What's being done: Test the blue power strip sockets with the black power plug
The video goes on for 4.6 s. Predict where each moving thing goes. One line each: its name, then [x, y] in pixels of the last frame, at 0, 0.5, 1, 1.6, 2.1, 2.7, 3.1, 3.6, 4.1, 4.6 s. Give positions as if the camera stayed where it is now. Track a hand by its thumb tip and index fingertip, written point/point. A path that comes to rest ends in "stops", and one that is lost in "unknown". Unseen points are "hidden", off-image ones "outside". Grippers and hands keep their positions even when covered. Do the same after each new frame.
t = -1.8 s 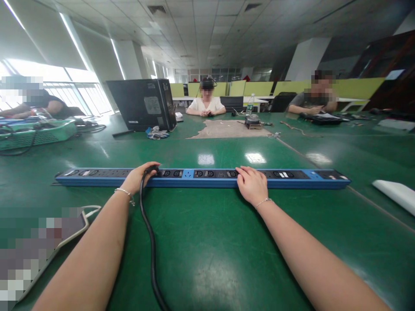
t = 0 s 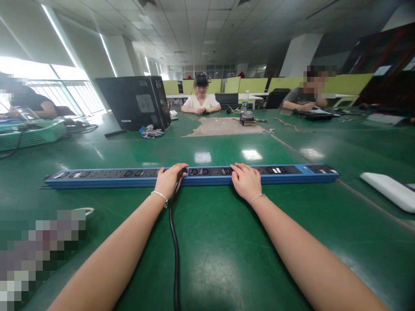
black power plug with cord: [181, 172] [208, 161] [215, 167] [217, 171] [217, 172] [215, 170] [214, 170] [268, 163] [265, 164] [263, 169]
left hand: [185, 173]/[188, 167] [211, 163]/[212, 156] [220, 167]/[219, 161] [222, 171]/[222, 164] [213, 175]/[215, 165] [212, 173]/[210, 168] [213, 174]/[209, 168] [223, 179]/[209, 167] stops
right hand: [234, 173]/[230, 168] [235, 172]/[230, 167] [234, 172]/[230, 167] [235, 172]/[231, 166] [215, 177]/[212, 164] [213, 170]/[211, 165] [214, 169]/[211, 163] [262, 160]/[260, 156] [261, 163]/[260, 159] [259, 169]/[256, 163]

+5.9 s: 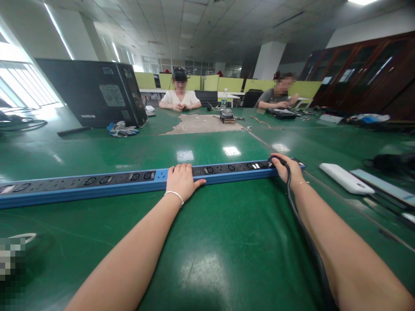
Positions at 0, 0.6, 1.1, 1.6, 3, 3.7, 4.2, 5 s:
black power plug with cord: [276, 161] [274, 163] [293, 157] [283, 161] [277, 160] [275, 162] [246, 161] [245, 166]
right hand: [273, 159]/[270, 157] [270, 162]/[267, 158] [296, 152]/[293, 148] [280, 159]/[277, 157] [275, 158]/[271, 154] [276, 158]/[272, 155] [244, 158]/[241, 154] [242, 165]/[238, 160]

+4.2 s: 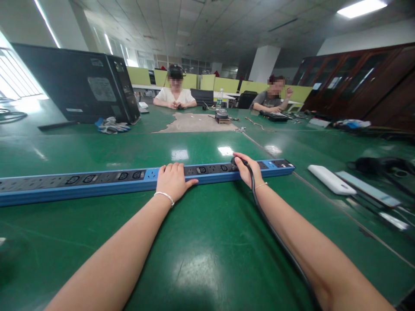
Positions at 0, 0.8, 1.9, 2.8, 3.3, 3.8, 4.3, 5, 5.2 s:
black power plug with cord: [239, 161] [237, 166] [193, 164] [192, 172] [193, 172] [193, 175] [146, 156] [145, 168] [146, 170]
left hand: [197, 180]/[183, 166] [197, 180]/[183, 166] [189, 176]/[182, 165] [186, 174]/[194, 158] [191, 172]/[197, 163] [191, 172]/[196, 165] [154, 159]/[153, 150] [150, 172]/[152, 162] [151, 173]/[152, 164]
right hand: [236, 158]/[233, 154] [234, 165]/[230, 160] [188, 161]/[186, 158] [187, 173]/[186, 163] [196, 186]/[192, 166] stops

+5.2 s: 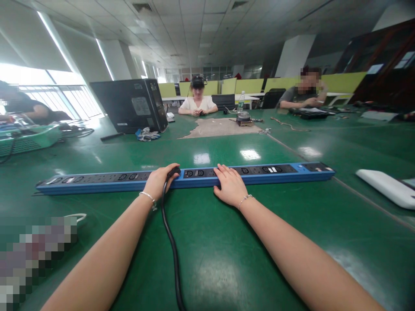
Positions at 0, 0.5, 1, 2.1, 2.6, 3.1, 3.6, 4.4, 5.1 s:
black power plug with cord: [174, 171] [178, 174] [138, 164] [141, 175] [168, 169] [177, 174] [175, 174] [212, 169] [216, 172]
left hand: [178, 174]/[179, 166] [182, 176]/[183, 169] [145, 164]/[144, 158] [146, 177]/[148, 170] [173, 170]/[174, 164] [181, 175]/[183, 168] [177, 172]/[178, 165] [216, 170]/[216, 163] [216, 178]/[215, 165]

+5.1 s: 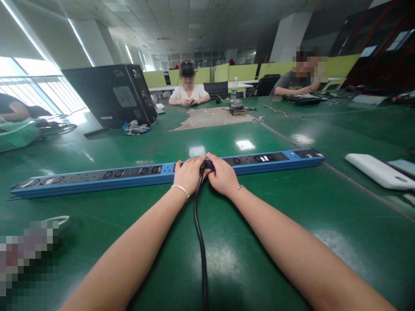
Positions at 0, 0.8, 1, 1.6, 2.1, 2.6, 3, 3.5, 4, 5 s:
black power plug with cord: [207, 164] [202, 167] [201, 167] [201, 167] [258, 147] [250, 159] [249, 159] [290, 149] [287, 153] [304, 143]
left hand: [207, 170]/[205, 157] [200, 173]/[197, 161] stops
right hand: [213, 171]/[207, 155] [204, 168]/[196, 160] [203, 167]/[196, 161] [204, 163]/[197, 159] [258, 150]/[255, 141] [250, 161]/[242, 154] [249, 162]/[242, 155] [289, 152]/[288, 141] [288, 156]/[282, 148] [304, 145]/[301, 143]

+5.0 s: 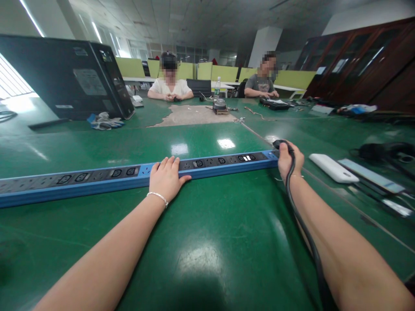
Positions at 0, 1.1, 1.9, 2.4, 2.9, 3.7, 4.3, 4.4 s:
black power plug with cord: [280, 144] [274, 153] [268, 152] [265, 154] [265, 154] [234, 157] [239, 149] [226, 153]
right hand: [280, 146]/[278, 144] [272, 154]/[271, 151] [268, 151]/[266, 146] [264, 154]/[262, 148] [269, 151]/[266, 147] [232, 157]/[228, 152] [239, 152]/[237, 143] [227, 154]/[225, 147]

